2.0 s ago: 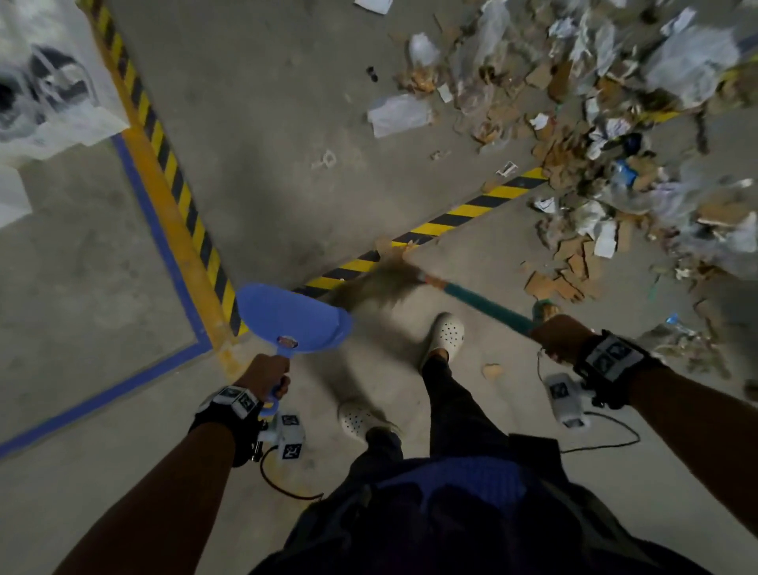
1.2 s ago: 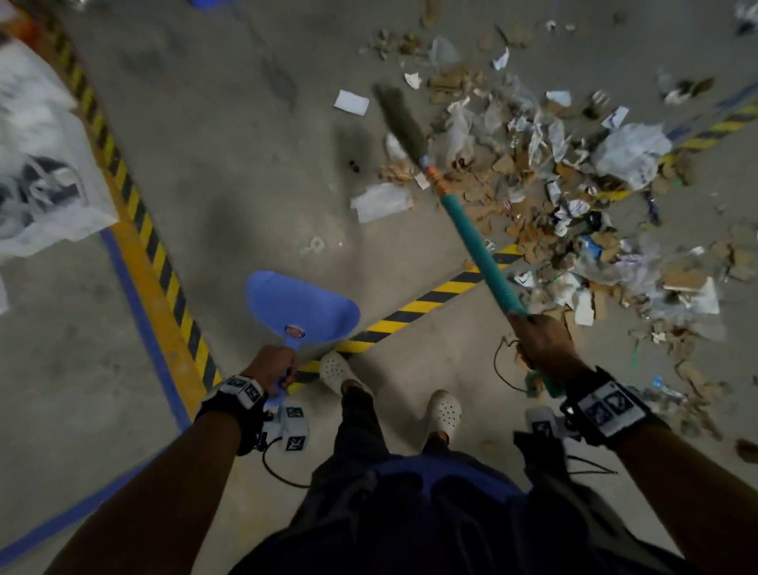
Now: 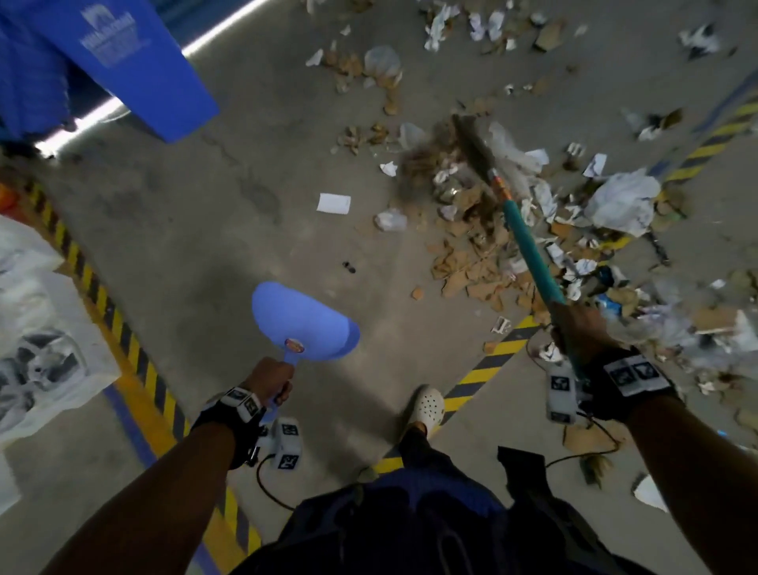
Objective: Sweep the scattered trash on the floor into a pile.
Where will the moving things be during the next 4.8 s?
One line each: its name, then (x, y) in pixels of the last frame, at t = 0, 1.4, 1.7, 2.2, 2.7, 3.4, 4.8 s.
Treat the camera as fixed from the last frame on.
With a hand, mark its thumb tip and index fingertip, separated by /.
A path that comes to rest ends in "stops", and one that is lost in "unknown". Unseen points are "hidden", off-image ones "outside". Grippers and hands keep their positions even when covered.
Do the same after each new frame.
blue plastic dustpan: (303, 326) (566, 378) (586, 388) (634, 389) (736, 432) outside outside
grass broom with teal handle: (516, 223) outside (611, 574) (717, 510) outside outside outside
cardboard, paper and plastic scraps: (551, 225) (597, 291) (597, 291) (740, 343) outside outside outside
left hand: (290, 371)/(286, 377) (508, 370)/(510, 370) (531, 378)/(535, 379) (576, 383)/(581, 389) (664, 414)/(673, 419) (710, 355)/(731, 364) outside
right hand: (536, 318)/(541, 319) outside outside outside outside outside outside

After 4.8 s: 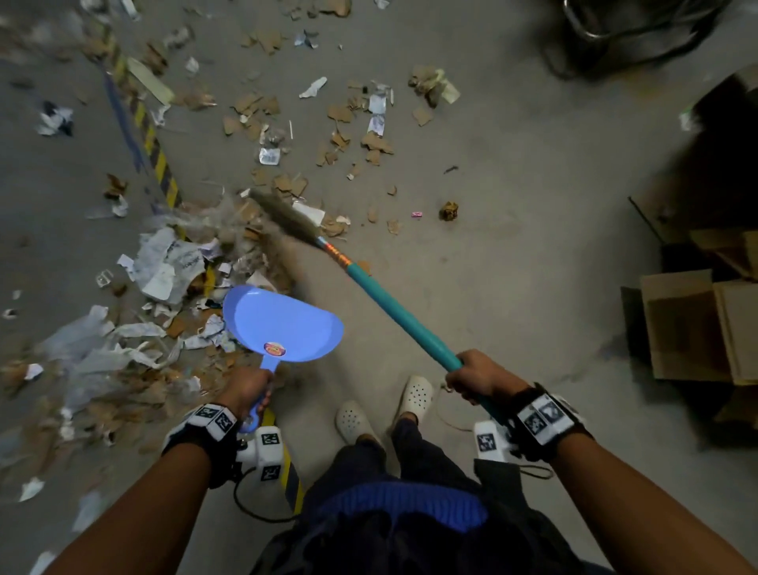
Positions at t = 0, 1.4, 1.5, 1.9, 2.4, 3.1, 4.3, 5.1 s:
blue plastic dustpan: (281, 328) (214, 238) (223, 218) (270, 137) (286, 109) (291, 139) (241, 270) (230, 351)
grass broom with teal handle: (361, 279) (254, 175) (290, 146) (487, 44) (413, 13) (373, 48) (313, 218) (432, 312)
cardboard, paper and plastic scraps: (178, 302) (86, 220) (151, 269) (151, 269) (188, 84) (180, 137) (137, 272) (146, 313)
left hand: (269, 380)/(269, 382) (218, 270)/(208, 275) (227, 252)/(218, 256) (269, 183)/(267, 180) (289, 148)/(289, 141) (296, 172)/(297, 167) (249, 317)/(248, 318) (235, 404)/(232, 408)
right hand: (452, 383)/(452, 383) (360, 234)/(359, 233) (385, 220)/(384, 219) (513, 128)/(513, 120) (439, 56)/(444, 48) (452, 112)/(455, 109) (416, 270)/(426, 264) (428, 377)/(424, 386)

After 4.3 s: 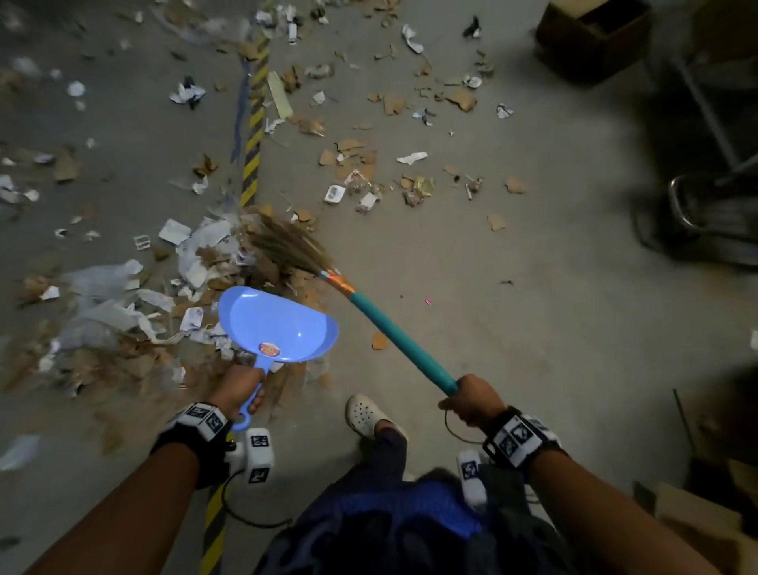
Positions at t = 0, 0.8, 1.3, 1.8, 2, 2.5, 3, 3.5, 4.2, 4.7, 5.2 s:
blue plastic dustpan: (276, 330) (226, 401) (153, 369) (231, 296) (253, 281) (289, 241) (378, 204) (349, 182) (348, 127) (351, 124) (380, 107)
grass broom with teal handle: (364, 306) (438, 458) (228, 336) (491, 347) (498, 323) (380, 228) (627, 293) (418, 193) (575, 119) (416, 128) (463, 90)
cardboard, paper and plastic scraps: (184, 296) (171, 332) (98, 312) (179, 284) (179, 284) (245, 222) (270, 190) (266, 152) (252, 123) (297, 92) (342, 45)
left hand: (260, 379)/(260, 382) (204, 458)/(199, 465) (141, 410)/(132, 419) (212, 342)/(207, 342) (234, 326)/(234, 325) (275, 283)/(276, 281) (357, 239)/(356, 238) (329, 207)/(331, 205) (337, 154)/(337, 151) (343, 151)/(348, 143) (374, 135)/(379, 126)
right hand: (440, 406)/(452, 403) (405, 526)/(397, 538) (293, 448)/(294, 451) (475, 428)/(470, 429) (484, 390)/(483, 387) (439, 318)/(441, 319) (582, 358)/(582, 352) (446, 263)/(445, 263) (566, 186)/(566, 180) (456, 165)/(458, 171) (524, 146)/(523, 147)

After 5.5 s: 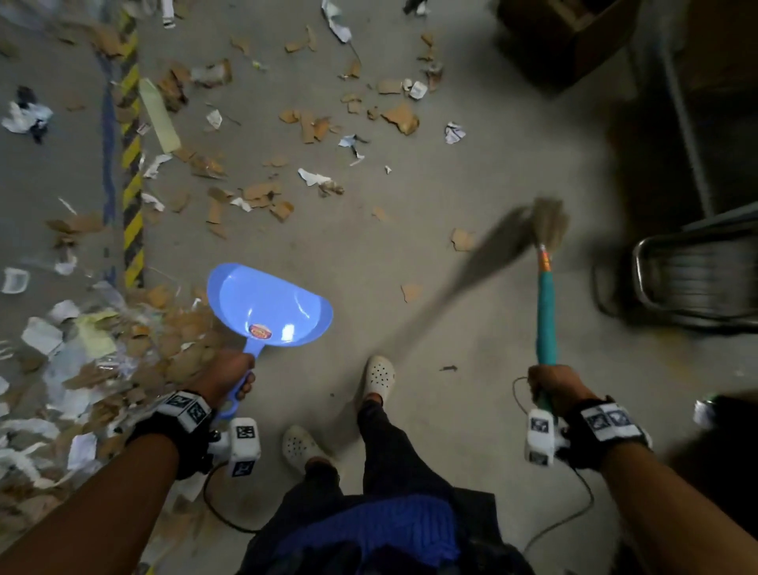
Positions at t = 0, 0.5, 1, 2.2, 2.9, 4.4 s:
blue plastic dustpan: (268, 311) (216, 367) (161, 416) (212, 315) (178, 209) (237, 22)
grass broom with teal handle: (546, 287) (332, 317) (403, 364) (331, 265) (407, 114) (429, 20)
cardboard, paper and plastic scraps: (95, 373) (43, 436) (73, 387) (73, 387) (73, 387) (100, 7)
left hand: (249, 364)/(249, 366) (198, 422)/(195, 424) (154, 462)/(146, 480) (212, 377)/(203, 385) (178, 267)/(171, 264) (241, 72)/(241, 64)
right hand: (527, 377)/(532, 387) (391, 404)/(391, 407) (427, 489)/(426, 502) (427, 365)/(432, 362) (411, 168)/(417, 167) (447, 64)/(449, 78)

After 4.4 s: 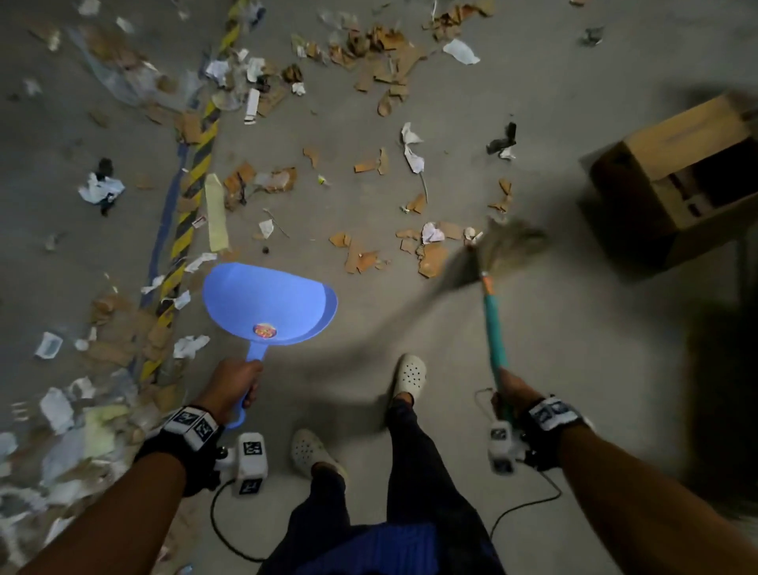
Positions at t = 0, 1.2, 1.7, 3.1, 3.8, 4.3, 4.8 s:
blue plastic dustpan: (269, 308) (309, 224) (329, 209) (389, 52) outside outside outside
grass broom with teal handle: (490, 306) (586, 242) (465, 187) (480, 91) outside outside outside
cardboard, paper and plastic scraps: (89, 415) (97, 320) (160, 286) (205, 138) (214, 192) (214, 192) outside
left hand: (258, 367)/(255, 375) (296, 279)/(293, 284) (320, 263)/(321, 259) (380, 95)/(379, 93) outside outside outside
right hand: (497, 364)/(494, 393) (624, 319)/(628, 357) (495, 230)/(507, 250) (512, 139)/(511, 152) (663, 7)/(676, 16) outside outside/(662, 16)

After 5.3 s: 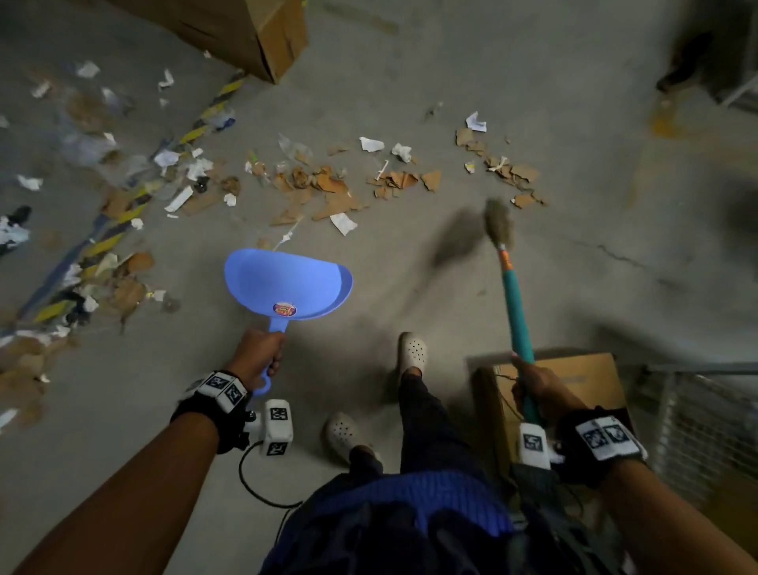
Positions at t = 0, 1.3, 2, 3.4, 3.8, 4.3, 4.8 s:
blue plastic dustpan: (288, 288) (437, 181) (451, 118) (438, 127) (430, 141) (458, 108) (440, 121)
grass broom with teal handle: (512, 286) (585, 193) (640, 125) (541, 86) (455, 96) (624, 67) (513, 94)
cardboard, paper and plastic scraps: (107, 261) (107, 261) (107, 261) (375, 46) (369, 29) (373, 36) (373, 36)
left hand: (281, 342)/(277, 347) (427, 225)/(428, 227) (447, 159)/(451, 157) (448, 162)/(452, 160) (443, 174)/(448, 170) (467, 145)/(472, 142) (453, 155)/(458, 152)
right hand: (512, 357)/(515, 380) (601, 273)/(611, 295) (652, 159)/(651, 169) (565, 114)/(570, 121) (516, 128)/(533, 136) (648, 105)/(658, 117) (560, 133)/(567, 128)

